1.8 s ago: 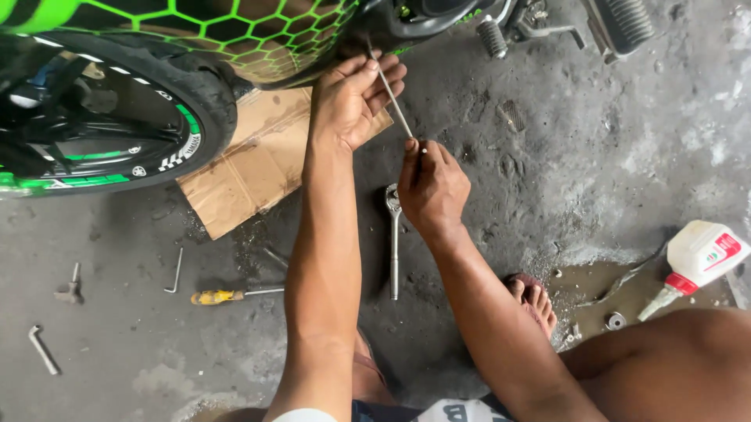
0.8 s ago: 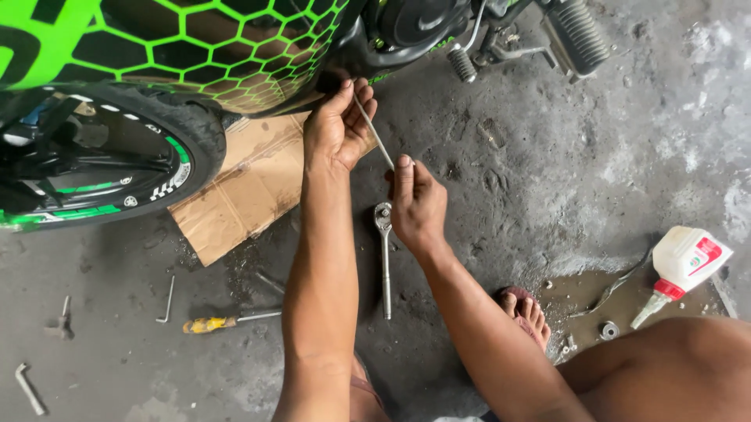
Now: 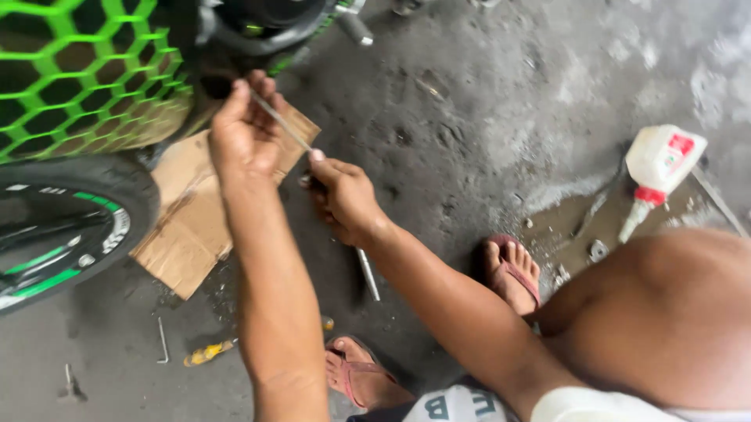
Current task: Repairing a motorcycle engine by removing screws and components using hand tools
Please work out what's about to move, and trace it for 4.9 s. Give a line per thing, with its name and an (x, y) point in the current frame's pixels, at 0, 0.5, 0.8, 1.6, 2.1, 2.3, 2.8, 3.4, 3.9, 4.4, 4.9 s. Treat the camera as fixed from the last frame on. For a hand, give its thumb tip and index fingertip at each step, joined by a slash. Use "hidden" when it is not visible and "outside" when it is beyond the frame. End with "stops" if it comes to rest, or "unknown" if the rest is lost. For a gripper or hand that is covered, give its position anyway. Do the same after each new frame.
long silver hex key: (283, 123) (280, 126) (281, 124) (279, 130) (287, 150) (284, 141) (289, 121) (276, 136) (261, 141) (257, 133) (284, 106)
right hand: (311, 153)/(305, 178) (302, 186)/(322, 177) (324, 142)/(320, 165) (312, 164)/(340, 168) (299, 174)/(334, 176) (301, 172)/(333, 175) (335, 158)/(347, 141) (403, 75)/(396, 83) (392, 93)/(397, 103) (371, 94)/(369, 106) (328, 131)/(337, 133)

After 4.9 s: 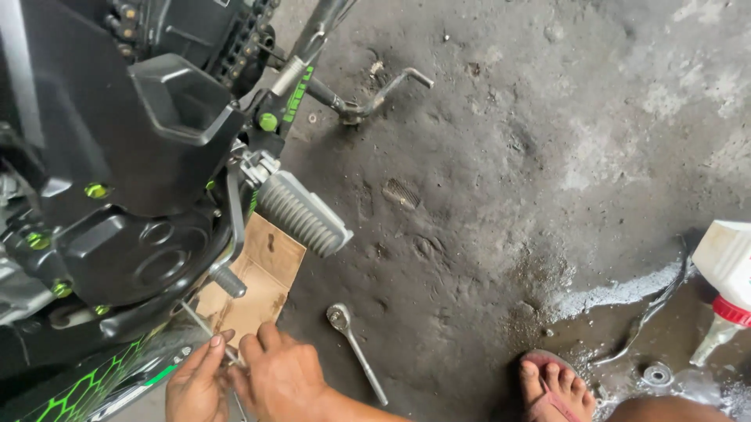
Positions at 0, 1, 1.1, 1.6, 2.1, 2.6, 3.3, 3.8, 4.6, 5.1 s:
left hand: (221, 337)/(229, 331) (195, 308)/(202, 302) (195, 308)/(202, 302) (193, 308)/(202, 301) (192, 305)/(202, 300) (191, 306)/(203, 298) (188, 306)/(198, 296) (188, 303)/(196, 294) (184, 308)/(198, 298) (186, 313)/(202, 303)
right hand: (228, 371)/(250, 353) (248, 381)/(254, 378) (247, 385)/(252, 382) (247, 382)/(254, 387) (251, 374)/(256, 376) (259, 374)/(258, 373) (258, 363)/(264, 363) (255, 371)/(261, 365) (228, 384)/(257, 378) (228, 384)/(253, 387)

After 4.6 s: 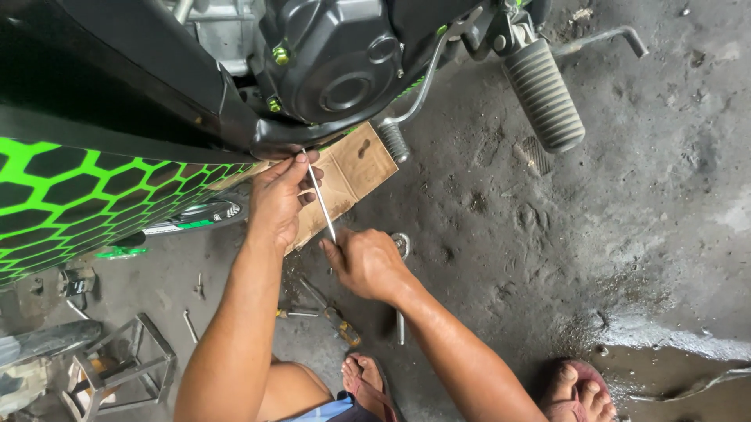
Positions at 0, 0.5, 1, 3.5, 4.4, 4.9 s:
right hand: (324, 244)/(344, 255) (322, 245)/(338, 261) (318, 244)/(331, 268) unknown

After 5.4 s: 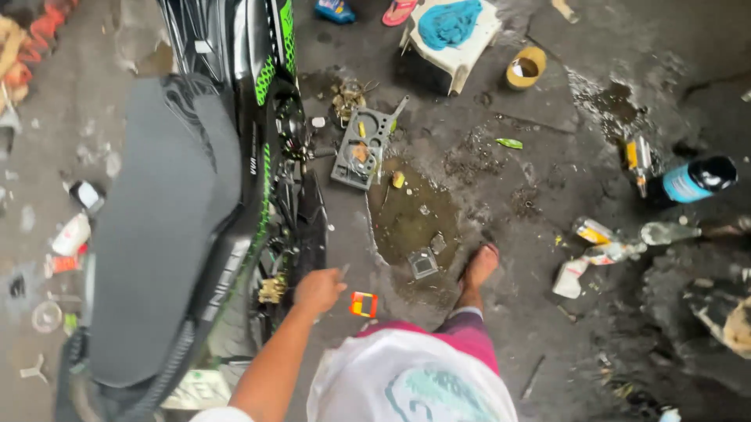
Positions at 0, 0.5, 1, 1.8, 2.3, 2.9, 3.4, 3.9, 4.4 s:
long silver hex key: (343, 273) (389, 308) (370, 133) (380, 88) (339, 112) (323, 102) stops
left hand: (342, 288)/(337, 285) (390, 297)/(388, 298) (391, 152)/(380, 150) (372, 87)/(373, 94) (334, 109)/(334, 114) (308, 102)/(310, 101) stops
right hand: (605, 420)/(606, 409) (687, 106)/(694, 114) (554, 53)/(550, 56) (384, 80)/(382, 92) (354, 110)/(356, 112) (335, 101)/(337, 102) (335, 103)/(337, 103) (332, 97)/(332, 100) (330, 103)/(332, 103)

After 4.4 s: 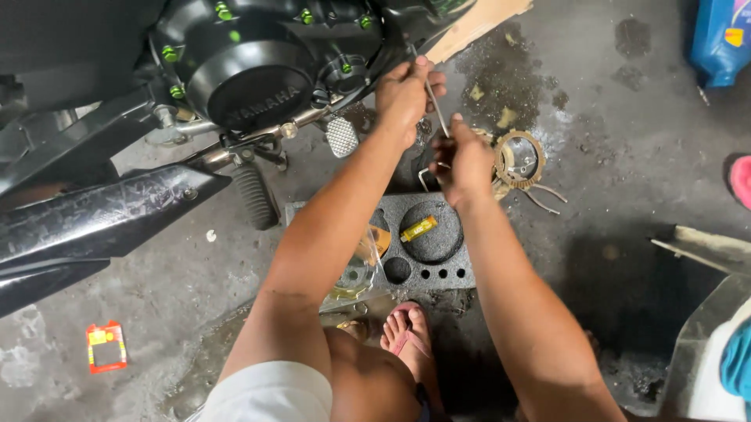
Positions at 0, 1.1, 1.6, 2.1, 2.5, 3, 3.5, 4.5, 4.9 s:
long silver hex key: (433, 97) (439, 107) (439, 96) (451, 110) (446, 110) (451, 115) (448, 110) stops
left hand: (425, 63)/(435, 65) (416, 46)/(436, 53) (432, 40)/(434, 47) (440, 26)/(442, 41) (437, 25)/(440, 50) (436, 25)/(441, 40) (438, 25)/(442, 44) (435, 26)/(439, 43) (437, 26)/(442, 51)
right hand: (448, 125)/(449, 131) (452, 125)/(457, 139) (448, 128)/(458, 140) (469, 112)/(474, 124) (457, 122)/(454, 149) (464, 120)/(461, 133) (458, 120)/(454, 138) (458, 128)/(456, 133) (448, 123)/(463, 135)

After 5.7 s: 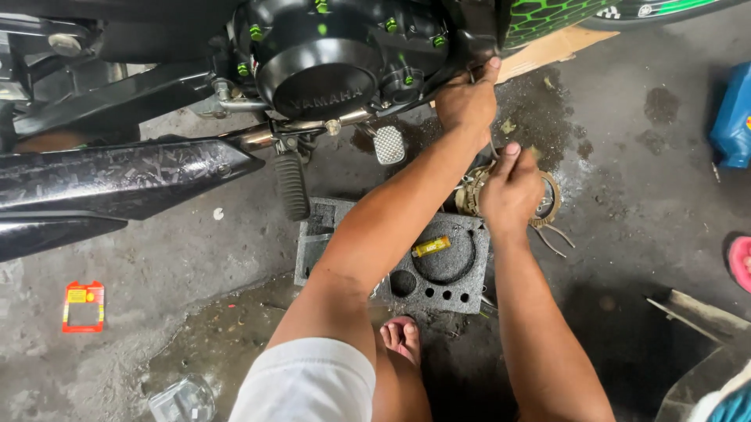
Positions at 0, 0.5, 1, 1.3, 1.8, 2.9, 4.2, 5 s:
long silver hex key: (492, 143) (487, 143) (486, 142) (488, 138) (487, 135) (478, 106) stops
left hand: (497, 60)/(495, 79) (487, 74)/(489, 72) (487, 79)/(487, 72) (484, 83)/(489, 72) (485, 74)/(488, 70) (486, 102)/(495, 119) (493, 130)/(494, 143) (489, 129)/(485, 135)
right hand: (514, 148)/(505, 167) (483, 162)/(514, 166) (499, 168)/(507, 196) (482, 156)/(493, 184) (486, 152)/(492, 178) (488, 149)/(473, 165) (490, 147)/(470, 164) (488, 147)/(466, 166)

